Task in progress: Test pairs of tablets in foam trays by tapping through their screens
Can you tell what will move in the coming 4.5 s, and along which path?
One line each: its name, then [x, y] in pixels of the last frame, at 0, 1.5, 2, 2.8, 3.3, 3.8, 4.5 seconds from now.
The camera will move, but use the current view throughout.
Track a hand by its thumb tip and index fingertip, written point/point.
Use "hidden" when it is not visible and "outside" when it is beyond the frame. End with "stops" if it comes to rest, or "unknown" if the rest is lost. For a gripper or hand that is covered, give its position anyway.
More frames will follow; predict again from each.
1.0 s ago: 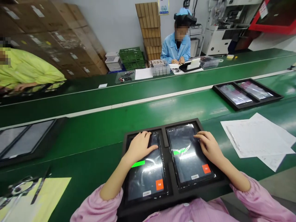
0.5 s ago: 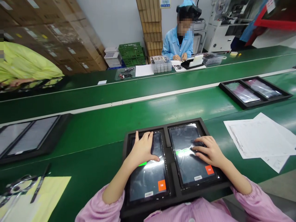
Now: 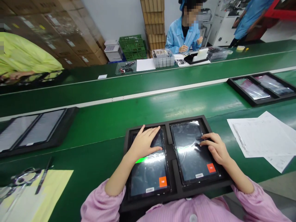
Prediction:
left hand: [162, 147]/[160, 128] [166, 152]/[165, 141] [161, 140]/[164, 137] [134, 137]/[140, 133] [163, 138]/[162, 132] [163, 141]/[164, 134] [170, 184]/[171, 160]
right hand: [209, 146]/[199, 145] [211, 138]/[203, 133] [211, 138]/[202, 130] [184, 144]/[178, 139] [207, 133]/[199, 126] stops

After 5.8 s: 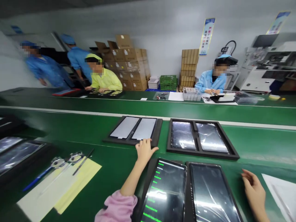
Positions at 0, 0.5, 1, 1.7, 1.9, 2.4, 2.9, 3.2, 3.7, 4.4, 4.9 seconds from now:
black foam tray with two closely spaced tablets: [135, 130] [139, 129] [141, 132] [177, 155] [184, 172] [186, 192] stops
left hand: [157, 146]/[153, 141] [158, 145]/[156, 144] [121, 139]/[118, 138] [145, 137]/[148, 144] [143, 149]/[147, 156] [142, 181]/[145, 171] [143, 192]/[147, 170] [144, 181]/[138, 165] [145, 180]/[140, 166] [152, 178]/[152, 182] [150, 191]/[149, 175]
right hand: [243, 175]/[242, 171] [210, 155]/[209, 152] [159, 132]/[158, 136] [218, 183]/[210, 176] [248, 218]/[231, 196] [239, 212]/[231, 193] [221, 199]/[208, 185] [213, 207]/[199, 193] [226, 207]/[213, 191] [225, 197]/[216, 190] [221, 197]/[212, 189]

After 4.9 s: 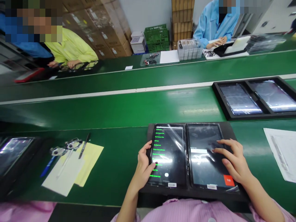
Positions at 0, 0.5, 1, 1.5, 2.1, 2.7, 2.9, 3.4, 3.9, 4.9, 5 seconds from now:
left hand: [153, 160]/[150, 148] [151, 163]/[149, 145] [150, 163]/[149, 145] [152, 164]/[151, 145] [147, 170]/[155, 158] [159, 151]/[160, 135] [175, 139]/[178, 126] [187, 155]/[190, 133] [176, 138]/[176, 130] [174, 126]/[171, 129] [173, 128]/[171, 129]
right hand: [223, 158]/[213, 151] [223, 158]/[213, 151] [223, 158]/[213, 150] [222, 158]/[211, 150] [213, 164]/[204, 150] [228, 143]/[217, 132] [216, 128]/[207, 122] [217, 129]/[206, 127] [219, 129]/[208, 130] [204, 122]/[211, 130] [204, 122]/[213, 130]

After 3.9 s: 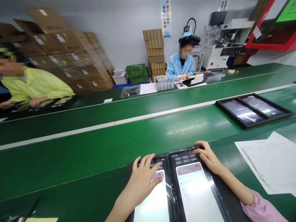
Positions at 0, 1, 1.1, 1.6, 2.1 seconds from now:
left hand: [161, 175]/[161, 163] [157, 160]/[155, 164] [156, 163]/[155, 163] [154, 160]/[154, 163] [153, 186]/[161, 156]
right hand: [199, 154]/[192, 155] [187, 147]/[195, 154] [186, 148]/[196, 155] [189, 163]/[193, 152] [194, 176]/[188, 151]

